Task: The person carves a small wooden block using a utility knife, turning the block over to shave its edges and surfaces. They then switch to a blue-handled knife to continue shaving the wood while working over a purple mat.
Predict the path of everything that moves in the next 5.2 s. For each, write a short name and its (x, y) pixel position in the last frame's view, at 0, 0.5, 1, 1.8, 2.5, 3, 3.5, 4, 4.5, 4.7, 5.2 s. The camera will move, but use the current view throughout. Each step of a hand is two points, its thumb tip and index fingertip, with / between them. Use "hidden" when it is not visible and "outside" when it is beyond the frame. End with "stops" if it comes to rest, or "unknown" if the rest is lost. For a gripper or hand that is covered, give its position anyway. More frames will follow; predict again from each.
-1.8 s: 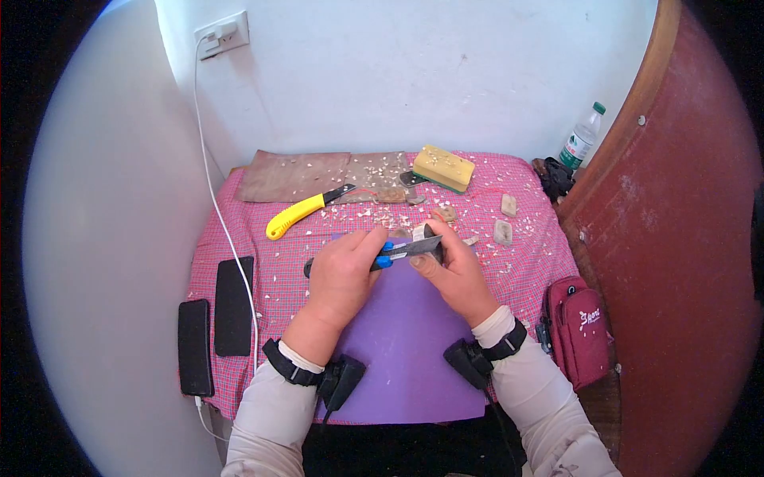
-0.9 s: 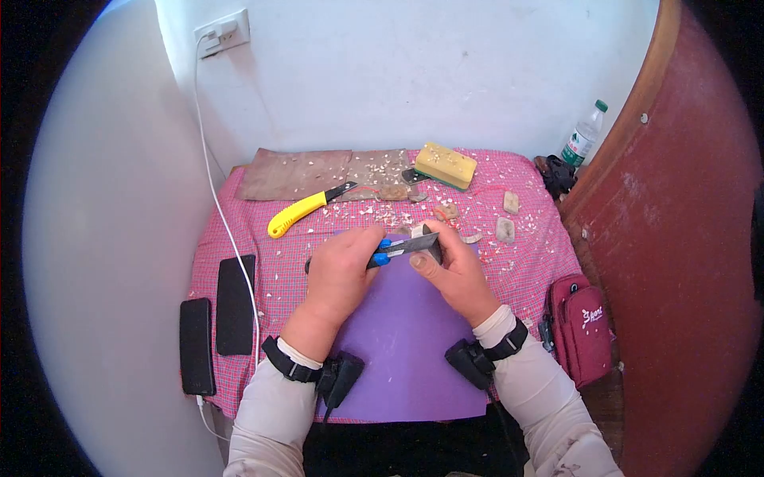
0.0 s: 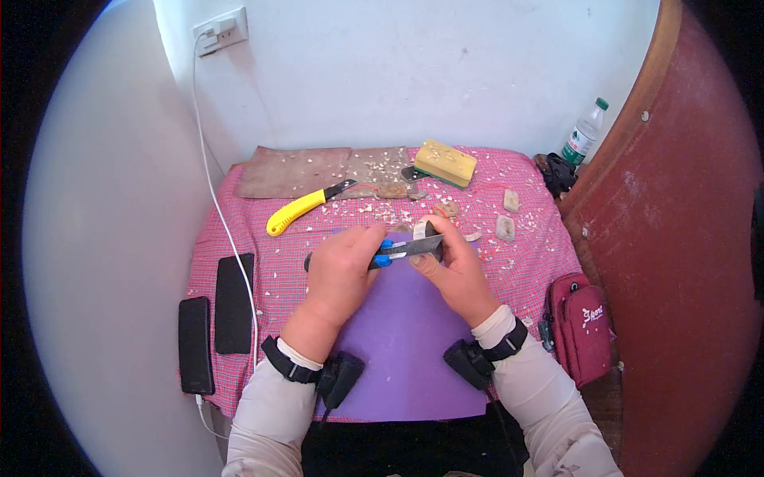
blue and black utility knife: (383, 253) (380, 250) (375, 248) (380, 253) (326, 216) (382, 256) (384, 256) (378, 251) (369, 247) (378, 254) (378, 253)
small round wooden block with dark face: (427, 240) (425, 240) (432, 241) (425, 243) (417, 273) (430, 245) (430, 245) (429, 245) (432, 244) (425, 247) (426, 247)
left hand: (378, 257)/(382, 235) (367, 255)/(376, 231) (367, 245)/(368, 231) (372, 257)/(380, 229) (330, 234)/(327, 209) (376, 258)/(382, 235) (374, 264)/(384, 236) (373, 256)/(377, 232) (363, 250)/(369, 222) (374, 254)/(379, 231) (375, 252)/(377, 232)
right hand: (408, 260)/(416, 224) (411, 256)/(414, 227) (414, 264)/(420, 229) (409, 266)/(418, 226) (404, 303)/(398, 258) (406, 266)/(424, 227) (407, 264)/(426, 226) (406, 268)/(419, 229) (417, 265)/(421, 226) (409, 270)/(415, 229) (411, 271)/(415, 231)

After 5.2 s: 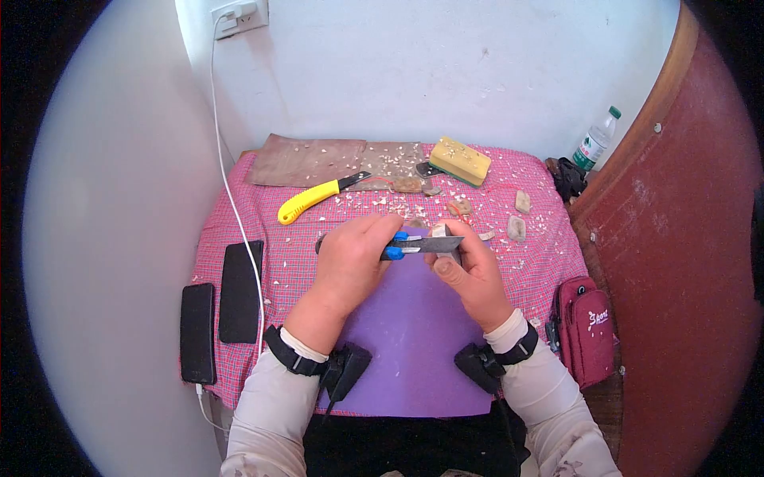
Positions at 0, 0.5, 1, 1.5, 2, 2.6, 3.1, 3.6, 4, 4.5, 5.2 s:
blue and black utility knife: (396, 246) (388, 242) (400, 250) (395, 246) (394, 248) (401, 253) (397, 248) (336, 205) (393, 242) (400, 250) (397, 251)
small round wooden block with dark face: (446, 242) (446, 241) (442, 243) (447, 244) (447, 242) (443, 242) (440, 244) (440, 269) (437, 246) stops
left hand: (394, 245)/(397, 224) (385, 244)/(391, 218) (394, 253)/(402, 228) (384, 248)/(393, 224) (391, 245)/(395, 225) (393, 255)/(400, 232) (391, 244)/(394, 227) (345, 223)/(345, 207) (384, 246)/(388, 225) (389, 255)/(399, 228) (386, 254)/(397, 230)
right hand: (432, 266)/(435, 226) (440, 262)/(429, 229) (425, 266)/(432, 227) (429, 268)/(435, 231) (431, 263)/(440, 221) (427, 266)/(435, 223) (439, 260)/(429, 230) (433, 292)/(423, 254) (419, 262)/(428, 229) stops

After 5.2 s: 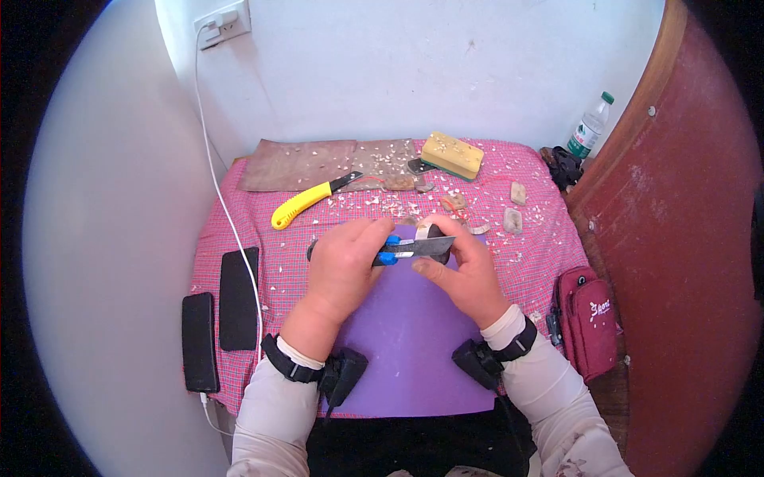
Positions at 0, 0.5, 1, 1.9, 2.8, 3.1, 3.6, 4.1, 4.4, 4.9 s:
blue and black utility knife: (389, 250) (386, 248) (330, 210) (391, 254) (371, 240) (371, 239) (385, 246) (367, 232) stops
small round wooden block with dark face: (433, 242) (435, 243) (431, 264) (432, 243) (433, 244) (431, 244) (423, 246) (409, 245) stops
left hand: (379, 254)/(388, 229) (380, 249)/(386, 227) (344, 229)/(343, 208) (386, 255)/(392, 228) (381, 242)/(379, 221) (394, 242)/(388, 229) (410, 265)/(400, 240) (393, 256)/(389, 234) (397, 260)/(398, 238) (398, 257)/(398, 232)
right hand: (412, 267)/(424, 223) (419, 268)/(420, 229) (413, 293)/(417, 243) (417, 273)/(422, 228) (415, 268)/(424, 223) (413, 267)/(425, 222) (410, 267)/(420, 225) (423, 250)/(407, 238) (429, 256)/(403, 240) (413, 269)/(401, 233)

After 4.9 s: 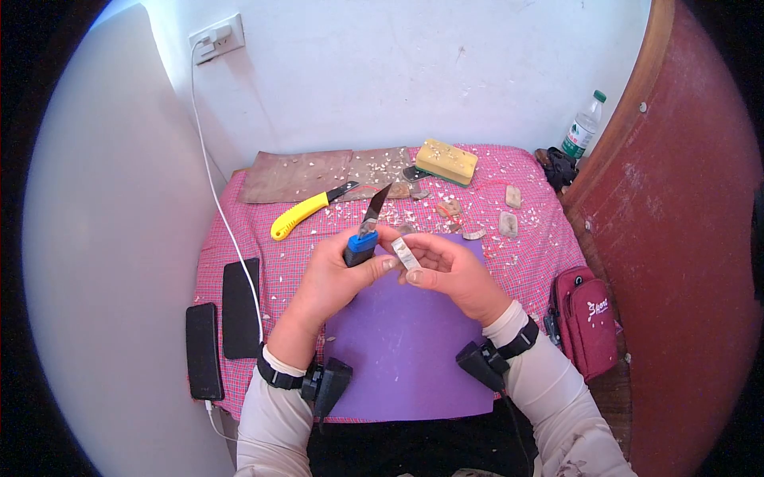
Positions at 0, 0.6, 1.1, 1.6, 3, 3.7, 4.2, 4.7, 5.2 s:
blue and black utility knife: (363, 241) (368, 244) (369, 248) (367, 245) (386, 259) (387, 259) (384, 257) (378, 254) (362, 243)
small round wooden block with dark face: (406, 255) (408, 256) (409, 258) (410, 255) (424, 246) (421, 245) (419, 246) (414, 246) (420, 269)
left hand: (392, 264)/(392, 240) (395, 265)/(396, 239) (395, 266)/(398, 241) (394, 265)/(397, 239) (377, 264)/(384, 230) (377, 265)/(385, 233) (369, 259)/(379, 232) (369, 249)/(373, 232) (347, 236)/(348, 222)
right hand: (407, 276)/(395, 241) (400, 282)/(402, 237) (398, 287)/(400, 240) (398, 282)/(399, 247) (406, 271)/(416, 250) (407, 269)/(413, 241) (408, 267)/(409, 247) (409, 266)/(404, 252) (417, 278)/(410, 268)

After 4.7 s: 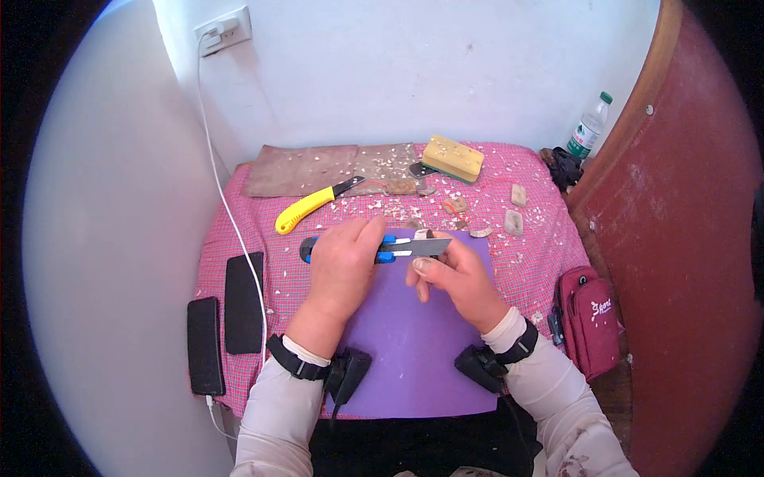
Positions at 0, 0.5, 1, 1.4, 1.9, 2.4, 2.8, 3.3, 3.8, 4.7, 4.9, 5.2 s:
blue and black utility knife: (386, 249) (369, 238) (391, 256) (398, 259) (369, 241) (344, 224) (385, 254) (393, 258) (381, 251) (395, 259) stops
small round wooden block with dark face: (423, 242) (429, 264) (430, 245) (436, 247) (435, 244) (417, 282) (428, 250) (433, 245) (439, 247) (434, 247) stops
left hand: (377, 244)/(381, 227) (353, 231)/(355, 217) (381, 251)/(388, 224) (389, 258)/(399, 231) unknown
right hand: (417, 261)/(412, 247) (426, 274)/(418, 264) (417, 271)/(418, 244) (416, 272)/(429, 233) (418, 268)/(429, 229) (409, 296)/(406, 268) (411, 272)/(420, 243) (417, 269)/(430, 241) (420, 269)/(430, 243) (418, 270)/(427, 245) stops

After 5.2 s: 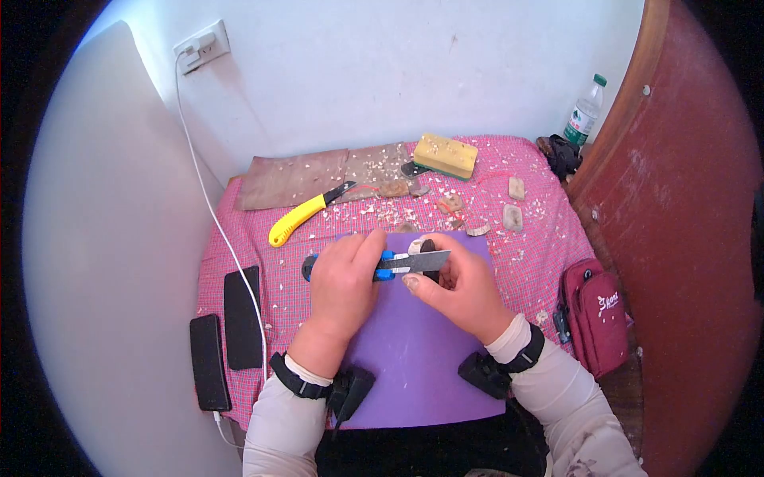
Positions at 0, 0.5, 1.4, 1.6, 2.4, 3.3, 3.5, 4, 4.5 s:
blue and black utility knife: (384, 265) (384, 267) (385, 267) (385, 266) (385, 266) (367, 254) (382, 266) stops
left hand: (376, 260)/(381, 237) (373, 265)/(384, 236) (378, 261)/(384, 239) (381, 261)/(386, 242) (379, 260)/(383, 242) (358, 252)/(362, 228) (379, 261)/(382, 241) (379, 260)/(382, 243) (372, 254)/(378, 236)

